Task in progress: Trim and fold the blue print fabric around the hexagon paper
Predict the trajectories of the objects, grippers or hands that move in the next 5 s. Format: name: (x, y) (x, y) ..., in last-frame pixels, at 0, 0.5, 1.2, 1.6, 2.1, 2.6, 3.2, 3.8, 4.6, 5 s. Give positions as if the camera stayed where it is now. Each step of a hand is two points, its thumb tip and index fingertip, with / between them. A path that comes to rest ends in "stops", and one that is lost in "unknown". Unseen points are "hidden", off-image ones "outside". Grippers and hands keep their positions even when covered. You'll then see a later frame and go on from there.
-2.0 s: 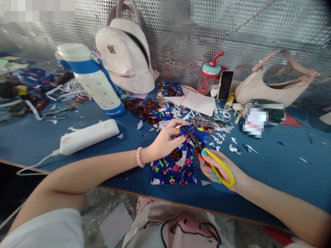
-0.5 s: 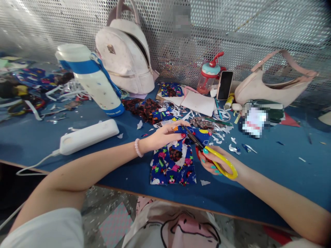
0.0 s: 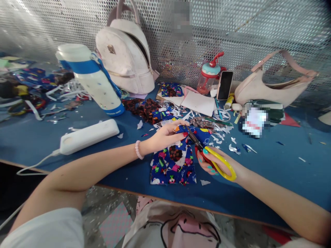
left hand: (188, 135)/(186, 139) (186, 136)/(185, 140) (188, 131)/(186, 136) (188, 135)/(181, 142) (188, 136)/(179, 144) (188, 138)/(179, 143) (188, 139)/(179, 145) (190, 142)/(178, 147) (190, 146)/(176, 151) (190, 147)/(176, 150)

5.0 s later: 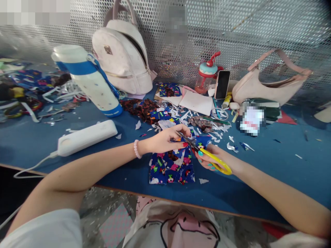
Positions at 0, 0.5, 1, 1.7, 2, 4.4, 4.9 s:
yellow and red handled scissors: (202, 151) (201, 151) (199, 153) (210, 133) (210, 129) (216, 133) (216, 133)
large blue print fabric piece with white backing: (188, 138) (187, 137) (178, 135) (161, 88) (157, 103) (152, 103) (152, 103)
left hand: (188, 146)/(174, 150) (189, 147)/(174, 151) (193, 155)/(179, 159) (153, 66)/(152, 72) (156, 96)/(152, 103) unknown
right hand: (196, 156)/(200, 156) (196, 156)/(200, 157) (193, 159)/(199, 159) (200, 135)/(209, 138) (210, 132)/(213, 131) (190, 151)/(186, 152) (189, 152)/(185, 154)

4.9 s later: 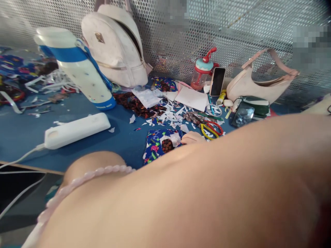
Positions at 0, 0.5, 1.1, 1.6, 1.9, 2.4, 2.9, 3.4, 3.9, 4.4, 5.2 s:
small blue print fabric piece: hidden hidden (178, 132) (181, 130) (181, 132) (179, 132) (180, 135) (177, 139) (177, 140) (178, 136) (180, 131)
blue patchwork square with hexagon center: (162, 146) (162, 146) (162, 146) (166, 159) (168, 163) stops
right hand: (183, 146)/(179, 147) (186, 142)/(182, 142) (191, 135)/(188, 131) (192, 131)/(193, 131) (192, 131)/(191, 130) (191, 136)/(189, 137) (190, 139)/(191, 142) (186, 142)/(184, 144) (186, 140)/(183, 138) (187, 140)/(185, 142) (190, 138)/(190, 141)

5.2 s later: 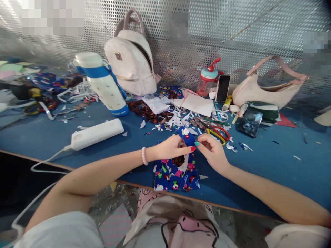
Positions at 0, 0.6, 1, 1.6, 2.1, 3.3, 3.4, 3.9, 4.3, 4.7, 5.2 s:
yellow and red handled scissors: (214, 131) (214, 131) (212, 132) (209, 136) (202, 143) (199, 144) (199, 144) (197, 144) (206, 132) stops
small blue print fabric piece: (187, 136) (178, 126) (177, 125) (173, 124) (175, 127) (175, 127) (175, 127) (176, 127) (176, 127) (177, 127) (178, 128)
left hand: (196, 150)/(185, 155) (186, 134)/(186, 143) (185, 132)/(184, 141) (184, 129)/(179, 139) (183, 133)/(180, 141) (183, 134)/(175, 142) (183, 134)/(175, 142) (183, 133)/(177, 141) (184, 132)/(177, 140) (184, 133)/(179, 141) (185, 137)/(183, 142)
right hand: (197, 142)/(197, 145) (208, 135)/(207, 131) (216, 138)/(219, 134) unknown

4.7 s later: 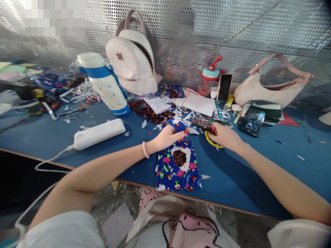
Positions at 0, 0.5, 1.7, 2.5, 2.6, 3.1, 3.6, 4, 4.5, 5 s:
small blue print fabric piece: (178, 126) (180, 128) (193, 153) (189, 139) (189, 137) (173, 117) (173, 117) (173, 117) (174, 120) (173, 122)
left hand: (186, 133)/(181, 140) (187, 137)/(184, 142) (185, 148)/(184, 151) (184, 133)/(188, 136) (184, 132)/(186, 137) (170, 117)/(172, 121) (170, 117)/(172, 119) (172, 117)/(172, 119) stops
right hand: (208, 133)/(213, 132) (209, 134)/(209, 130) (195, 150)/(194, 150) (195, 142)/(199, 149) (194, 141)/(201, 148) (201, 141)/(206, 146) (211, 138)/(214, 137) (216, 139)/(214, 136) (216, 139)/(212, 131) (218, 136)/(219, 134)

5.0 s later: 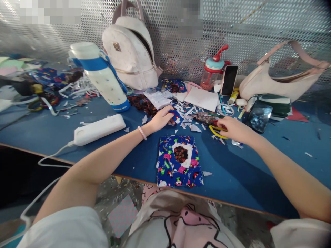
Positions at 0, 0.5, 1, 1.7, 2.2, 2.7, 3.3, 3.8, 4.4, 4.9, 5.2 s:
yellow and red handled scissors: (214, 126) (220, 119) (216, 122) (213, 133) (213, 133) (209, 135) (208, 133) (210, 128) (209, 125) stops
small blue print fabric piece: (175, 117) (179, 119) (187, 129) (193, 135) (189, 126) (185, 121) (182, 119) (182, 120) (181, 125) (182, 132) (182, 132)
left hand: (173, 114)/(175, 114) (176, 115)/(176, 115) (184, 124)/(186, 123) (200, 149)/(196, 149) (191, 131)/(185, 136) (186, 127)/(185, 133) (184, 124)/(185, 129) (183, 127)/(181, 128) (179, 132)/(179, 133) (180, 139)/(180, 137) (179, 137)/(180, 137)
right hand: (221, 132)/(222, 130) (212, 123)/(221, 119) (210, 127)/(215, 121) (201, 141)/(211, 132) (203, 138)/(209, 134) (203, 138)/(205, 139) (204, 137)/(207, 137) (209, 133)/(213, 128) (215, 134)/(218, 127) stops

